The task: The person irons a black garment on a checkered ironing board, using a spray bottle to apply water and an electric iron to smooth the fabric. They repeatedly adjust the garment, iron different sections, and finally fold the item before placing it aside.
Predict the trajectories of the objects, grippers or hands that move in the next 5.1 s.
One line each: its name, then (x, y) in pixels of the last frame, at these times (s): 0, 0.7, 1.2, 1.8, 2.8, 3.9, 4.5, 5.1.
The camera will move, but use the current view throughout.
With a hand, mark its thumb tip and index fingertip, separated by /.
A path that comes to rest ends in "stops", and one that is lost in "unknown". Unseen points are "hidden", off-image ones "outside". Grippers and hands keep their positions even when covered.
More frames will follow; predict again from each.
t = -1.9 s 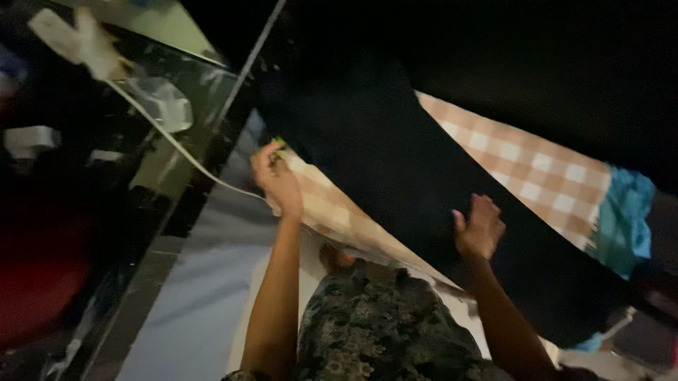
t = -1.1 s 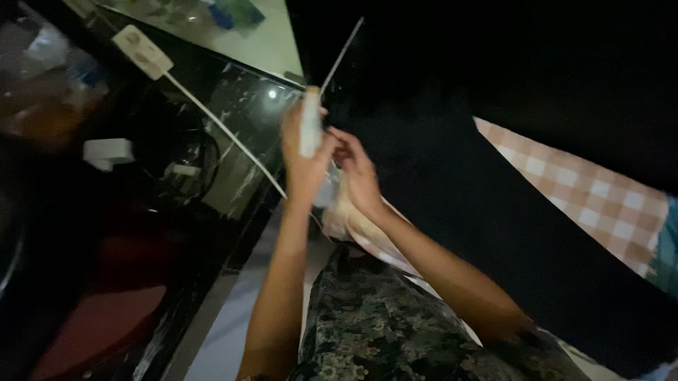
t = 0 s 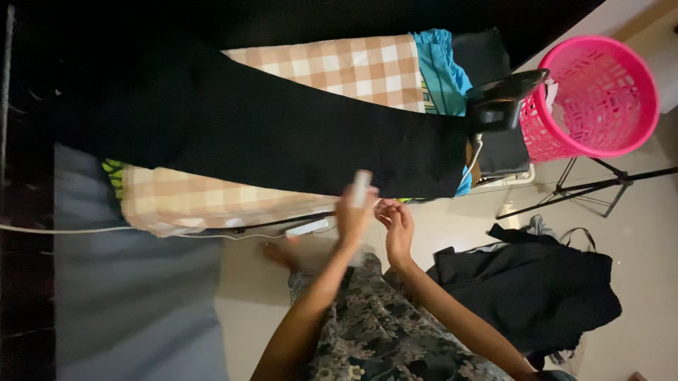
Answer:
clear spray bottle with white trigger head: (356, 210) (362, 216) (328, 200) (213, 168) outside stops
electric iron: (500, 101) (517, 106) (533, 141) (290, 163) (247, 193) (261, 153) (317, 133) (319, 130)
left hand: (372, 192)/(368, 193) (380, 198)/(374, 195) (345, 176)/(339, 172) (228, 143)/(210, 130) (25, 206)/outside (241, 191)/(210, 179) (247, 190)/(214, 176) (249, 194)/(218, 178)
right hand: (398, 207)/(389, 205) (513, 117)/(520, 114) (546, 142)/(550, 137) (309, 152)/(334, 145) (283, 175)/(305, 163) (280, 141)/(304, 137) (332, 123)/(353, 119) (328, 121)/(347, 125)

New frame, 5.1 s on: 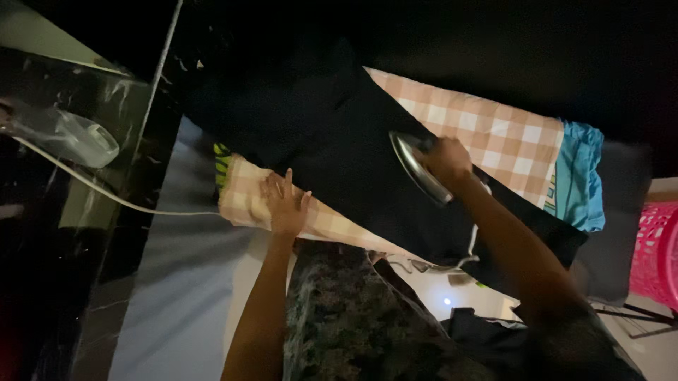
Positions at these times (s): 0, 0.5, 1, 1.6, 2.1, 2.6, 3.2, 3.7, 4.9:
electric iron: (426, 166) (447, 175) (399, 203) (395, 214) (451, 199) (505, 246) (527, 219) (519, 244) (532, 250)
left hand: (310, 193)/(289, 169) (293, 190)/(270, 167) (286, 186)/(267, 163) (277, 186)/(264, 162) (279, 184)/(262, 161) (319, 187)/(309, 163) (399, 215)/(403, 189) (398, 213)/(401, 187) (392, 211)/(395, 184)
right hand: (413, 151)/(428, 160) (439, 161)/(447, 160) (381, 196)/(399, 195) (388, 201)/(400, 207) (452, 182)/(463, 184) (508, 222)/(520, 233) (538, 195)/(547, 209) (531, 228)/(532, 237) (548, 226)/(557, 238)

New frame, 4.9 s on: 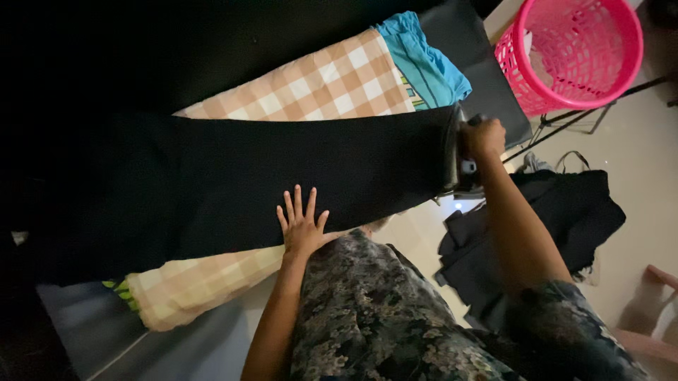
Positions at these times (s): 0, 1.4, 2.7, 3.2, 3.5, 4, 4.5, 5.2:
electric iron: (464, 151) outside (65, 212) (148, 185) (247, 183) (422, 164) (428, 87) (413, 97)
left hand: (326, 212)/(311, 188) (85, 230)/(81, 234) (179, 263)/(158, 253) (178, 263)/(156, 251) (172, 264)/(152, 253) (167, 267)/(146, 257) (169, 278)/(148, 268) (91, 265)/(79, 270)
right hand: (460, 124)/(476, 127) (142, 240)/(150, 224) (165, 152)/(192, 137) (218, 136)/(238, 125) (295, 141)/(309, 136) (433, 133)/(458, 136) (466, 84)/(459, 74) (456, 90)/(457, 96)

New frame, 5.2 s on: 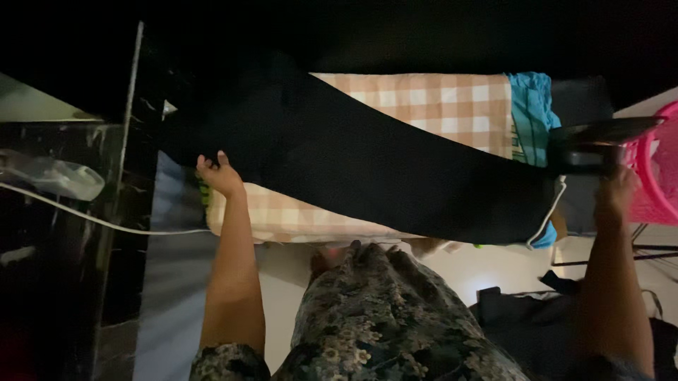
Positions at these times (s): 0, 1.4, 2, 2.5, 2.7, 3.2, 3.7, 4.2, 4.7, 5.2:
electric iron: (595, 143) (578, 144) stops
black trousers: (344, 153) (358, 145) (365, 148) (340, 157) (332, 154) (327, 153) (322, 153) (339, 160) (329, 148) (311, 143)
left hand: (211, 151)/(198, 149) (268, 118)/(267, 132) (437, 180)/(426, 164) (277, 186)/(262, 185) (260, 181)/(247, 187) (255, 183)/(236, 185) (208, 184)/(216, 190) (208, 111)/(206, 103) (180, 67)/(175, 64) (201, 70)/(162, 41)
right hand: (620, 158)/(613, 164) (396, 189)/(399, 181) (514, 197)/(488, 187) (545, 230)/(515, 215) (523, 216)/(514, 219) (519, 228)/(516, 233) (509, 236)/(519, 241) (421, 201)/(438, 188) (406, 194)/(430, 178) (408, 191)/(432, 174)

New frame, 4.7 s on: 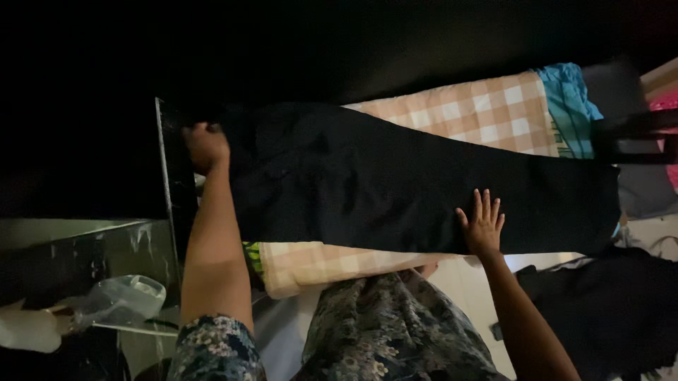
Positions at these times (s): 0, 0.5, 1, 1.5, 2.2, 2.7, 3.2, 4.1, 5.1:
electric iron: (638, 138) (638, 138) (638, 138) (638, 138) (638, 138) (638, 138) (638, 138) outside (403, 221)
black trousers: (387, 185) (418, 185) stops
left hand: (221, 130)/(215, 128) (247, 131)/(211, 113) (384, 175)/(382, 154) (343, 159)/(326, 138) (415, 215)/(404, 192) (361, 208)/(346, 186) (485, 224)/(481, 199) (435, 221)/(423, 198) (285, 215)/(282, 214)
right hand: (458, 211)/(479, 191) (460, 208)/(481, 187) (465, 181)/(473, 161) (477, 191)/(486, 167) (428, 229)/(438, 203) (558, 220)/(582, 202) (595, 202)/(604, 201) (655, 184)/(669, 194) (380, 225)/(397, 209)

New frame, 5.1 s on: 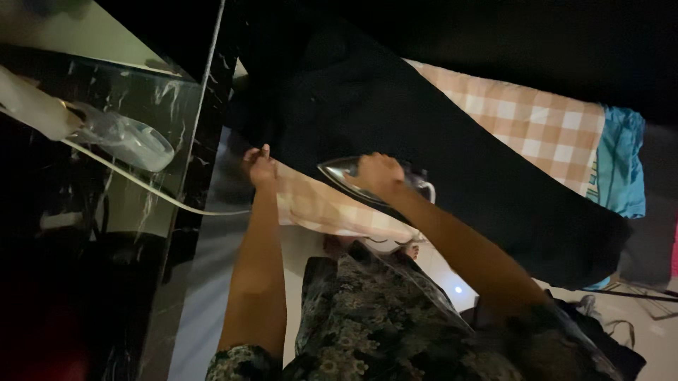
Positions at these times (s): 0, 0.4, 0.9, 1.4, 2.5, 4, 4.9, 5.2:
electric iron: (369, 180) (453, 219) (346, 170) (470, 205) (485, 175) (425, 172) (430, 206) (449, 203)
left hand: (256, 146)/(254, 144) (261, 143)/(253, 146) (265, 151)/(256, 147) (249, 149)/(241, 145) (346, 175)/(334, 156) (339, 173)/(329, 154) (330, 166)/(320, 150) (379, 172)/(379, 152)
right hand: (345, 180)/(369, 172) (428, 213)/(461, 222) (323, 172)/(350, 165) (447, 191)/(472, 197) (466, 161)/(486, 166) (406, 164)/(430, 169) (409, 202)/(436, 210) (443, 188)/(452, 200)

